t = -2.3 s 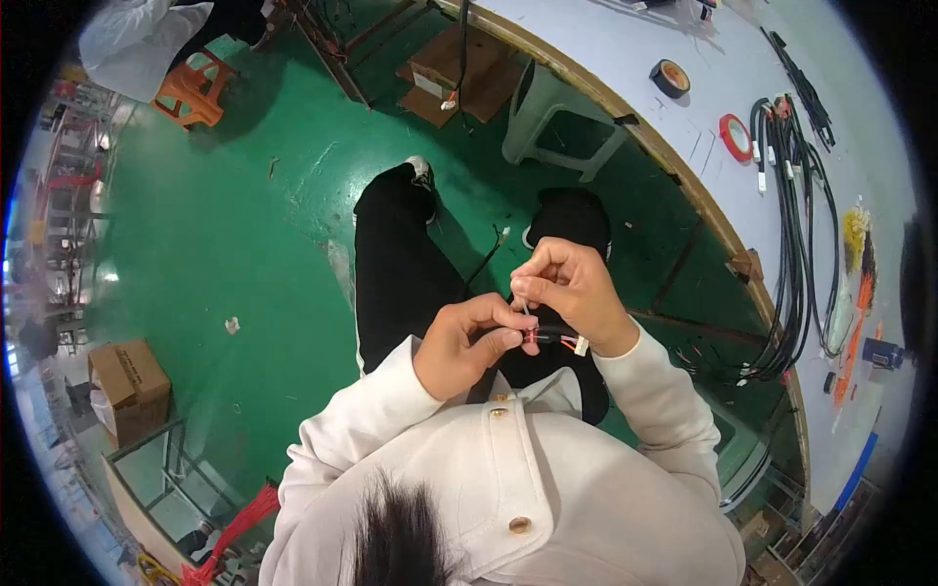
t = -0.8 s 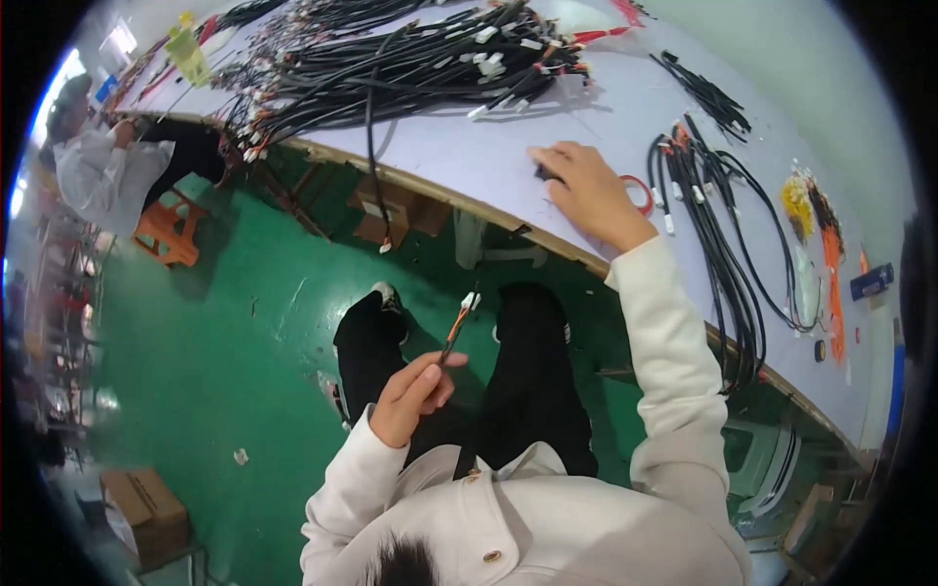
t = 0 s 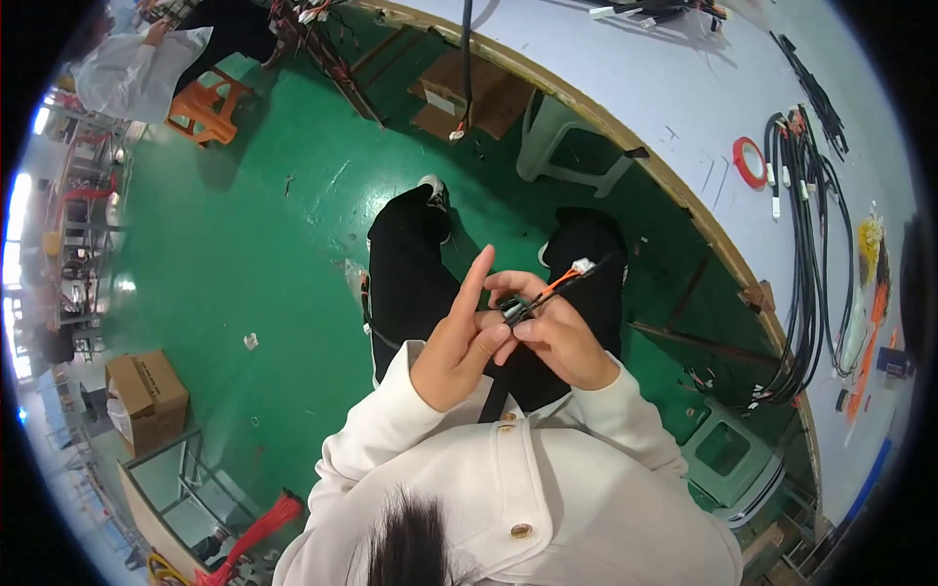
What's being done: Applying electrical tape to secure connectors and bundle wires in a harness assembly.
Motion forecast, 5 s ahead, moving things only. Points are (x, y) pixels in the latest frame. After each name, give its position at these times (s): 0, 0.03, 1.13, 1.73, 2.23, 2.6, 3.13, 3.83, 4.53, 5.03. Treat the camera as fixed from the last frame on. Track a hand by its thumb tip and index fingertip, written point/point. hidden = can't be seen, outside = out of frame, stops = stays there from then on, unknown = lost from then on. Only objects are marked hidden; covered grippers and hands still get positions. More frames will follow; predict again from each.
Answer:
black tape roll: (511, 309) (513, 308) hidden (528, 332) (502, 289) (526, 328) (527, 290) (514, 279) hidden hidden
black wire harness with white connectors: (525, 309) (526, 309) (520, 315) (510, 313) (514, 312) (512, 315) (519, 315) (512, 301) (520, 300) (319, 261)
left hand: (503, 333)/(482, 256) (502, 333)/(483, 255) (510, 323)/(511, 323) (504, 322)/(502, 339) (498, 324)/(496, 348) (498, 328)/(496, 340) (504, 324)/(508, 337) (494, 315)/(504, 329) (498, 306)/(503, 300) (305, 223)/(320, 224)
right hand: (518, 322)/(491, 286) (517, 329)/(493, 284) (573, 334)/(551, 297) (538, 354)/(526, 349) (554, 365)/(556, 351) (537, 349)/(520, 325) (545, 354)/(555, 332) (568, 364)/(556, 352) (523, 310)/(516, 308) (681, 132)/(688, 135)

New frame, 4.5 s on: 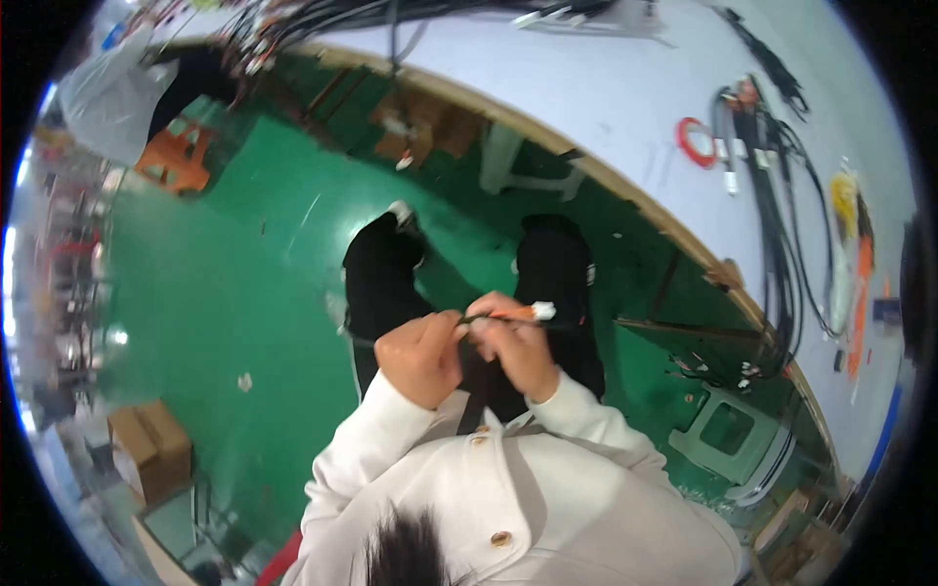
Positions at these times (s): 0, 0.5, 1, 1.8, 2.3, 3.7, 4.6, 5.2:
black wire harness with white connectors: (472, 319) (283, 307) (142, 339) (716, 128) hidden hidden hidden hidden
black wire harness with white connectors: hidden hidden hidden hidden (677, 272) (431, 341) (419, 338) (411, 335)
left hand: (451, 328)/(455, 322) (265, 273)/(280, 272) (25, 288)/(40, 246) (350, 111)/(361, 96) (621, 285)/(648, 225) (270, 330)/(279, 323) (280, 329)/(290, 324) (279, 337)/(283, 329)
right hand: (475, 329)/(469, 327) (607, 130)/(615, 132) (407, 362)/(384, 279) (714, 97)/(724, 98) (690, 290)/(709, 278) (571, 333)/(569, 326) (591, 331)/(588, 321) (608, 323)/(605, 318)

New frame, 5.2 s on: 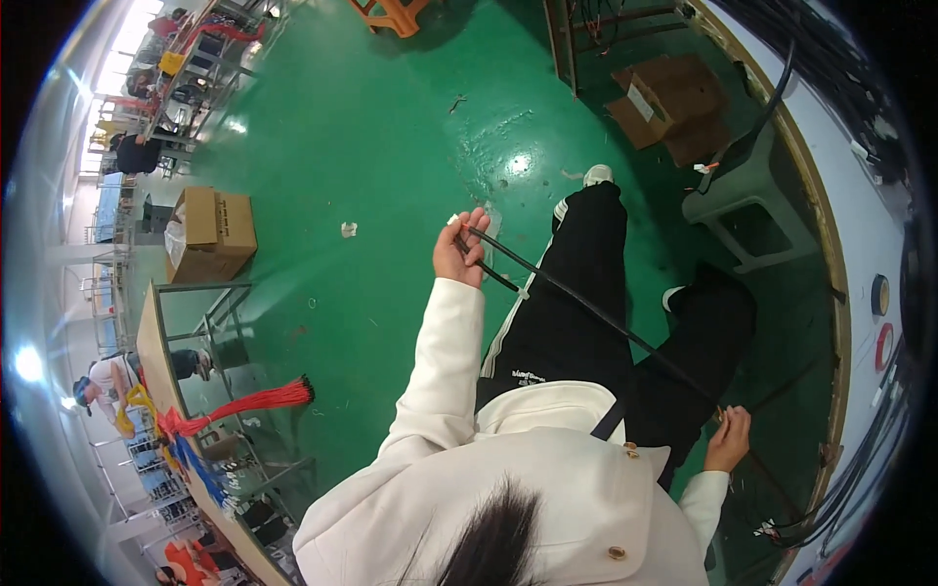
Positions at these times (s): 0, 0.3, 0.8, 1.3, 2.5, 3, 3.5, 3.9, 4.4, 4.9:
black tape roll: (879, 294) (879, 294) (879, 294) (879, 294) (879, 294) (879, 294) (879, 294) (879, 294) (870, 290) (802, 332)
black wire harness with white connectors: (594, 309) (601, 306) (614, 286) (703, 250) (824, 55) (790, 260) (772, 325) (765, 305) (748, 311) (720, 359)
left hand: (456, 220)/(465, 215) (475, 212)/(487, 205) (478, 132)/(507, 121) (668, 111)/(718, 104) (819, 75)/(814, 50) (784, 274)/(776, 274) (759, 330)/(750, 332) (757, 317)/(750, 335) (743, 320)/(738, 336) (720, 370)/(734, 336)
right hand: (729, 416)/(731, 410) (720, 420)/(722, 415) (739, 341)/(743, 326) (699, 181)/(687, 137) unknown

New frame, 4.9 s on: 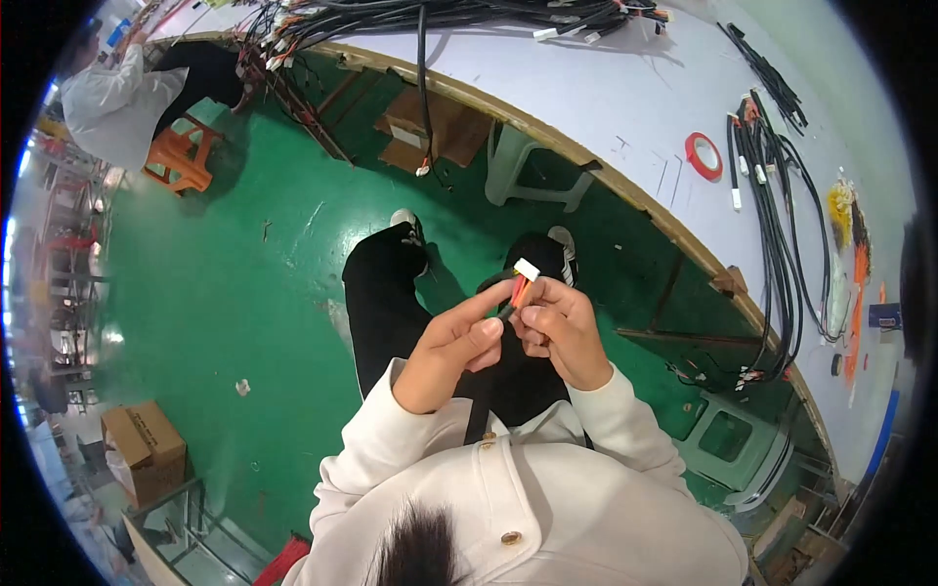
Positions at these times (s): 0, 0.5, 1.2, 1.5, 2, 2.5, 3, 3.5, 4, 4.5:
black tape roll: (577, 225) (510, 324) (502, 334) (517, 332) (476, 302) (506, 336) (476, 303) (493, 330) (561, 209) (612, 105)
black wire harness with white connectors: (506, 311) (506, 339) (485, 322) (495, 321) (488, 329) (474, 311) (483, 328) (470, 321) (438, 282) (409, 288)
left hand: (497, 321)/(510, 283) (499, 345)/(496, 295) (479, 335)/(481, 323) (477, 330)/(480, 322) (482, 339)/(475, 345) (457, 322)/(461, 314) (471, 338)/(476, 345) (457, 329)/(456, 332) (423, 290)/(428, 296) (397, 279)/(432, 277)
right hand: (529, 313)/(516, 308) (524, 344)/(506, 294) (511, 361)/(500, 345) (524, 353)/(507, 344) (505, 347)/(504, 300) (516, 347)/(502, 342) (491, 359)/(484, 313) (483, 351)/(475, 320) (483, 437)/(468, 430) (612, 104)/(621, 96)

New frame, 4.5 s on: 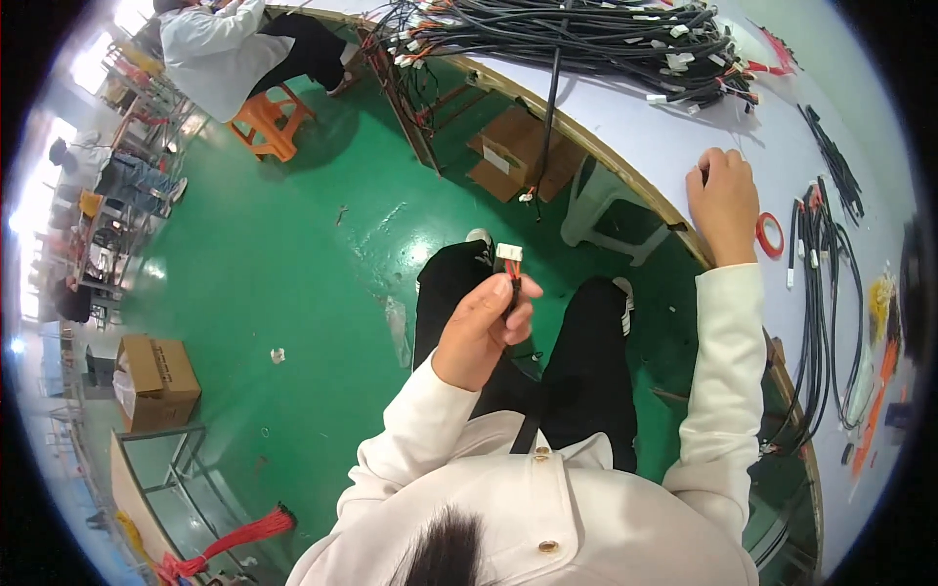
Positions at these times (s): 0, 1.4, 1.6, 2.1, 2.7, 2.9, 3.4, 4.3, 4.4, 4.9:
black wire harness with white connectors: (511, 294) (559, 324) (565, 325) (560, 323) (566, 327) (568, 320) (592, 334) (599, 337) (595, 331) (591, 311)
left hand: (504, 284)/(533, 290) (543, 319)/(569, 318) (551, 325)/(564, 321) (555, 332)/(555, 328) (541, 322)/(544, 309) (557, 331)/(568, 302) (579, 345)/(591, 327) (586, 350)/(585, 337) (585, 344)/(583, 332) (587, 325)/(579, 317)
right hand: (701, 172)/(709, 166) (597, 302)/(586, 310) (601, 304)/(589, 316) (571, 320)/(566, 323) (609, 310)/(593, 303) (617, 309)/(599, 307) (619, 317)/(605, 318) (647, 313)/(641, 316) (684, 304)/(681, 290) (765, 248)/(765, 215)

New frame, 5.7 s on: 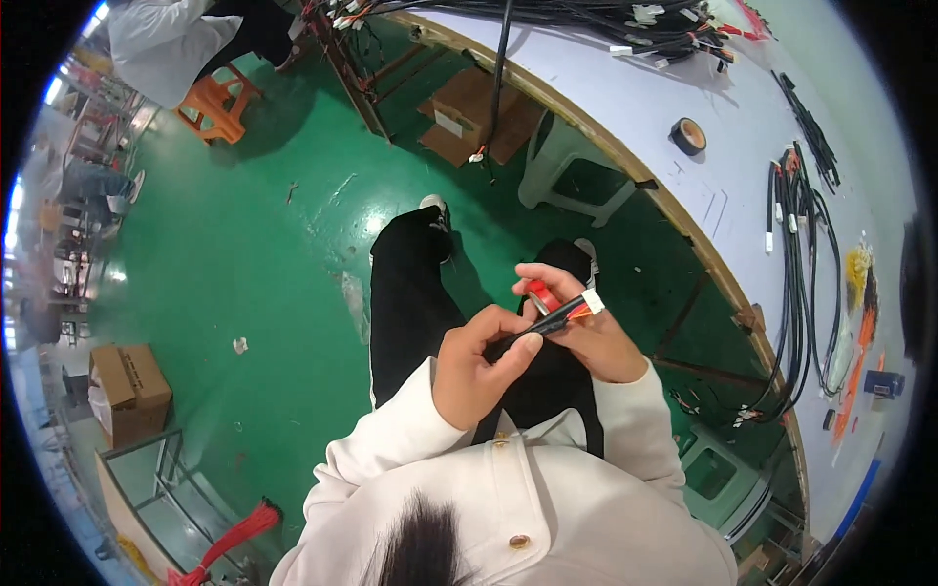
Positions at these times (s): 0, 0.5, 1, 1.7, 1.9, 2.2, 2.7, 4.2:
red tape roll: (542, 299) (550, 320) (550, 324) (550, 316) (555, 307) (544, 288) (525, 288) (736, 176)
black wire harness with white connectors: (539, 327) (545, 330) (546, 333) (529, 311) (529, 315) (532, 324) (530, 325) (514, 248)
left hand: (530, 342)/(526, 334) (535, 348)/(527, 335) (535, 352)/(526, 334) (515, 333)/(521, 312) (517, 340)/(522, 317) (519, 345)/(524, 324) (511, 339)/(513, 323) (514, 255)/(519, 239)
right hand: (544, 328)/(521, 273) (544, 365)/(536, 303) (549, 383)/(539, 322) (544, 389)/(546, 328) (551, 351)/(565, 319) (550, 335)/(562, 312) (546, 317)/(537, 296) (751, 160)/(751, 140)

